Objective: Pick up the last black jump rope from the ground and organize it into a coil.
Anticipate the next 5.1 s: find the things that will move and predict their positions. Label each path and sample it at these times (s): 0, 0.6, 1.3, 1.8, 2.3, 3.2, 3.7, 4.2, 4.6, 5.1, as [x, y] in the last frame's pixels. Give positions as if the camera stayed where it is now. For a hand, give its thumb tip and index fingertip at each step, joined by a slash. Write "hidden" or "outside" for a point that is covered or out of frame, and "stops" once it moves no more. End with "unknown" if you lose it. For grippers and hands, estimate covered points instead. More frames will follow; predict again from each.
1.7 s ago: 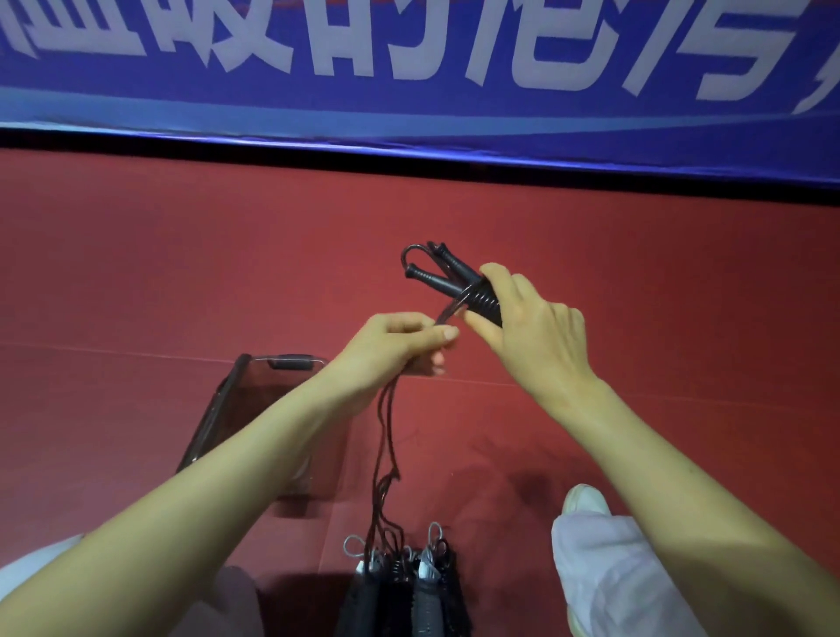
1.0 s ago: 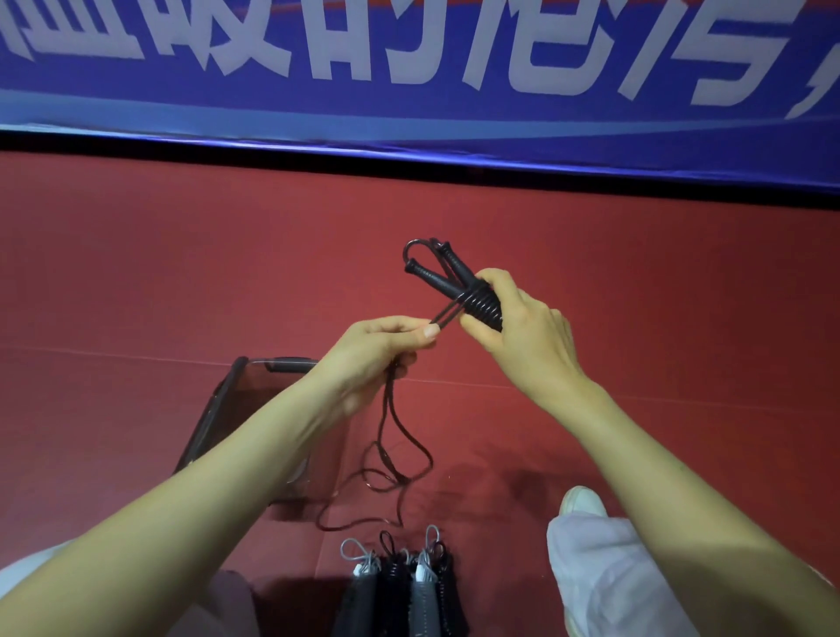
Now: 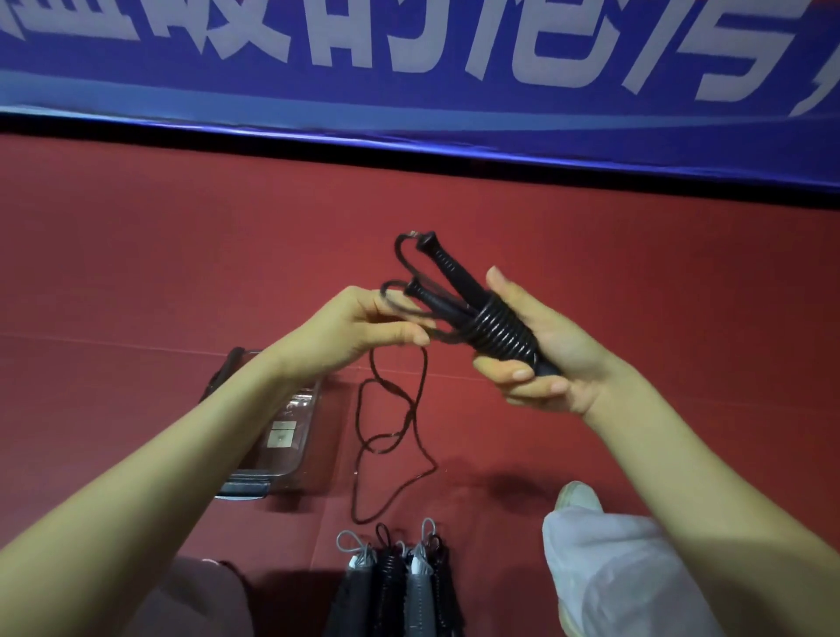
black jump rope: [496, 328] [473, 331] [469, 324] [465, 318] [461, 334] [497, 288] [457, 393] [466, 323] [449, 338] [468, 330]
left hand: [427, 341]/[437, 335] [446, 322]/[432, 328] [436, 307]/[436, 300] [450, 318]/[467, 307] [447, 311]/[437, 322] [414, 282]/[429, 313] [413, 362]/[415, 355] [440, 346]/[445, 352] [440, 338]/[444, 313] [456, 335]/[446, 335]
right hand: [486, 273]/[424, 322] [445, 335]/[478, 308] [438, 328]/[465, 287] [454, 302]/[464, 308] [453, 283]/[438, 331] [492, 251]/[496, 295] [425, 370]/[440, 406] [439, 331]/[449, 289] [440, 316]/[443, 310] [461, 276]/[456, 312]

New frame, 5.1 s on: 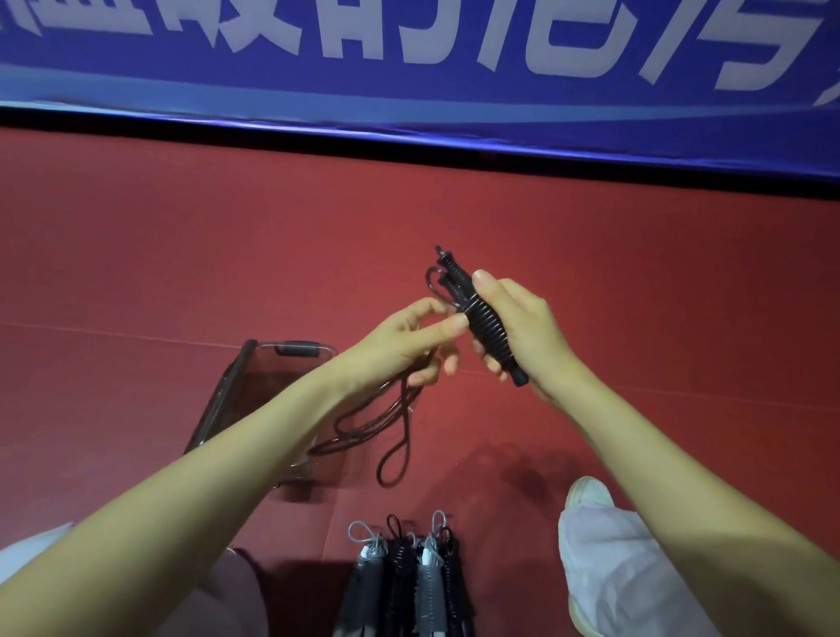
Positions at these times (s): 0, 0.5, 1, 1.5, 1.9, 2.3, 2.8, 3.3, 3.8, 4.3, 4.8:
black jump rope: [484, 323] [525, 310] [494, 318] [515, 308] [530, 302] [543, 312] [555, 318] [558, 330] [537, 327] [539, 328] [536, 314]
left hand: [473, 328]/[462, 328] [394, 314]/[392, 316] [440, 315]/[424, 321] [482, 362]/[427, 314] [429, 352]/[424, 343] [380, 304]/[379, 312] [386, 352]/[379, 339] [386, 339]/[363, 356] [428, 381]/[421, 389] [361, 368]/[361, 372] [313, 380]/[323, 386]
right hand: [477, 269]/[472, 305] [518, 268]/[527, 300] [488, 269]/[481, 307] [521, 262]/[500, 299] [540, 260]/[514, 287] [548, 271]/[530, 308] [560, 277]/[543, 313] [559, 290]/[565, 323] [535, 289]/[540, 318] [538, 290]/[546, 320] [533, 274]/[534, 305]

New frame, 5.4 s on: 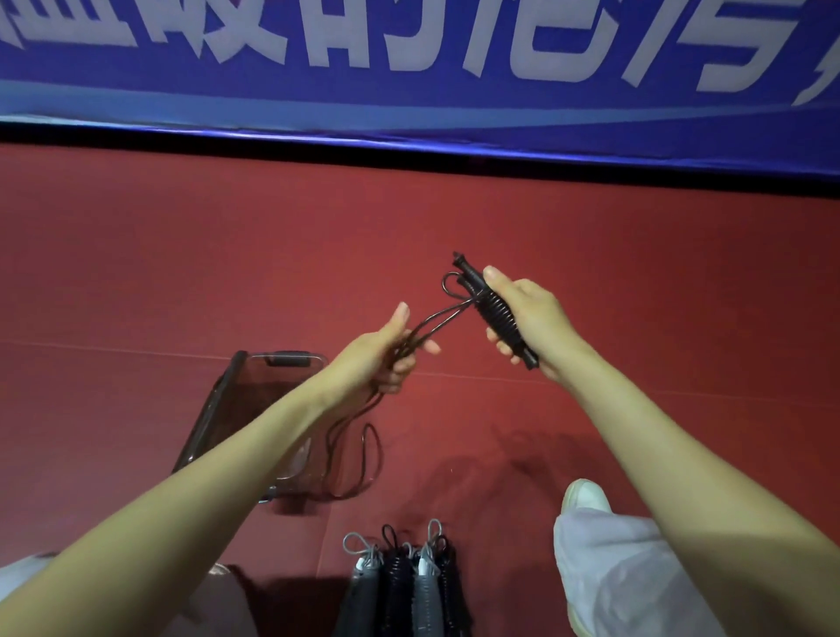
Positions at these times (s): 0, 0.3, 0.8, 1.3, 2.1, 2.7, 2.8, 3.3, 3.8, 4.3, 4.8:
black jump rope: [495, 311] [482, 312] [463, 411] [484, 303] [471, 318] [467, 333] [490, 318] [476, 347] [461, 334] [473, 334] [472, 340]
left hand: [418, 312]/[438, 354] [403, 325]/[425, 344] [432, 368]/[417, 361] [429, 316]/[445, 333] [433, 332]/[432, 311] [431, 311]/[446, 314] [424, 307]/[447, 339] [419, 357]/[419, 373] [439, 319]/[439, 337] [426, 347]/[427, 349] [433, 366]/[430, 365]
right hand: [484, 264]/[491, 300] [472, 261]/[446, 301] [415, 402]/[458, 404] [454, 307]/[497, 269] [438, 316]/[464, 299] [457, 276]/[446, 340] [484, 260]/[465, 321] [453, 293]/[446, 354] [434, 339]/[483, 324] [447, 292]/[474, 316] [454, 290]/[459, 332]

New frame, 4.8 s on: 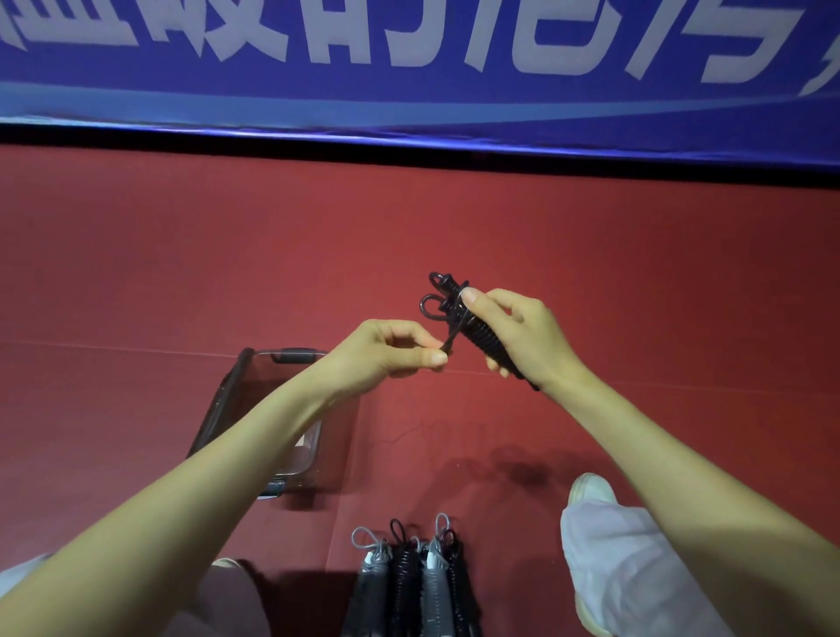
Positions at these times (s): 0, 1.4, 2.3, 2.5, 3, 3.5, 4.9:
black jump rope: [482, 335] [475, 322] [460, 304] [460, 313] [451, 320] [428, 305] [435, 321]
left hand: [443, 361]/[441, 359] [436, 322]/[449, 312] [420, 305]/[424, 306] [437, 294]/[452, 293] [442, 292]/[453, 293] [414, 277]/[426, 274] [427, 305]/[416, 290]
right hand: [464, 285]/[468, 326] [450, 316]/[498, 322] [438, 308]/[481, 301] [444, 290]/[474, 298] [453, 277]/[443, 303] [431, 380]/[429, 282] [414, 349]/[438, 287]

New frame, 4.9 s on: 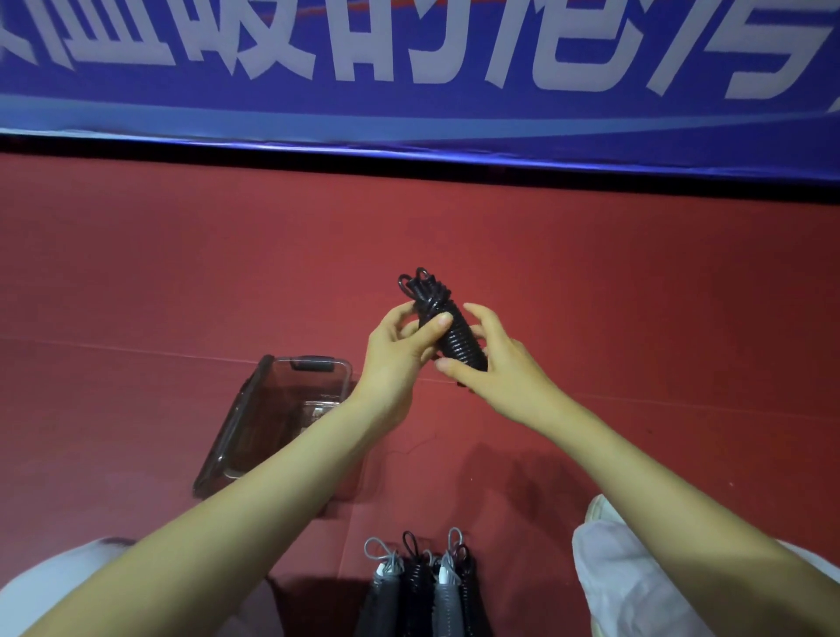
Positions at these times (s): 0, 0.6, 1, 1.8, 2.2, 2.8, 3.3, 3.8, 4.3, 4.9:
black jump rope: [454, 334] [486, 313] [468, 401] [482, 324] [458, 324] [463, 358] [450, 363] [445, 368] [446, 360] [459, 335]
left hand: [447, 318]/[436, 303] [436, 342]/[452, 356] [423, 384]/[426, 376] [454, 327]/[456, 338] [442, 307]/[452, 307] [459, 319]/[476, 313] [451, 323]/[468, 322] [458, 333]/[463, 317] [465, 318]/[455, 294] [475, 337]/[479, 310]
right hand: [433, 361]/[457, 300] [456, 337]/[481, 325] [460, 431]/[463, 397] [490, 374]/[509, 333] [468, 369]/[482, 323] [502, 293]/[506, 279] [507, 322]/[507, 308] [481, 313]/[468, 305] [479, 309]/[473, 299] [480, 327]/[500, 322]

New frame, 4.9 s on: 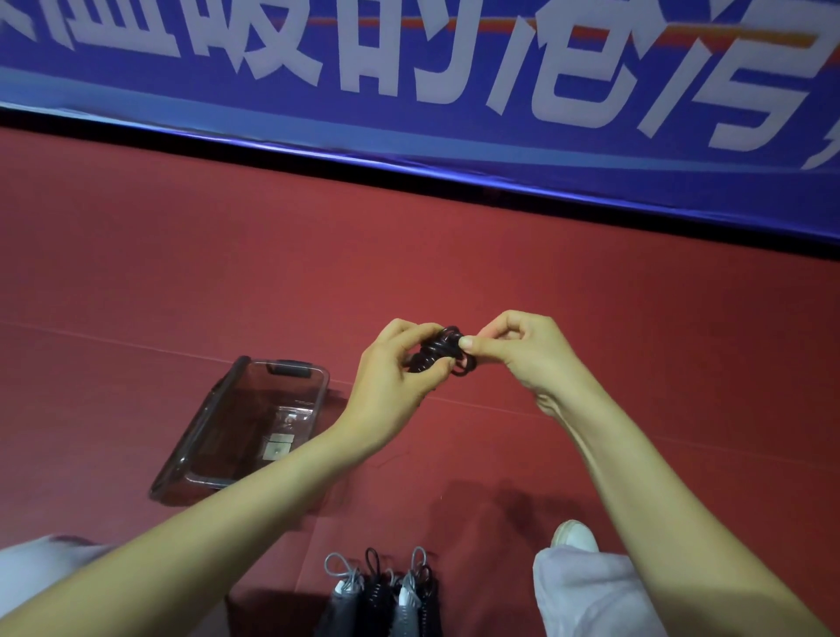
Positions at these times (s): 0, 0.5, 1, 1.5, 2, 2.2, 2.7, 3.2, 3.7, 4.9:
black jump rope: [437, 353] [425, 390] [422, 351] [423, 359] [423, 363] [411, 379] [419, 374] [408, 383] stops
left hand: [452, 356]/[458, 330] [451, 349]/[445, 329] [440, 352]/[445, 330] [442, 361]/[444, 331] [445, 359]/[446, 337] [434, 343]/[433, 322] [430, 333]/[430, 314] [437, 345]/[439, 326] [440, 341]/[438, 319] [439, 348]/[440, 328]
right hand: [458, 346]/[478, 344] [463, 334]/[458, 340] [448, 347]/[446, 341] [447, 352]/[457, 345] [446, 348]/[467, 343] [440, 326]/[444, 340] [460, 313]/[460, 313] [448, 333]/[445, 337] [444, 335]/[446, 331] [452, 341]/[440, 336]

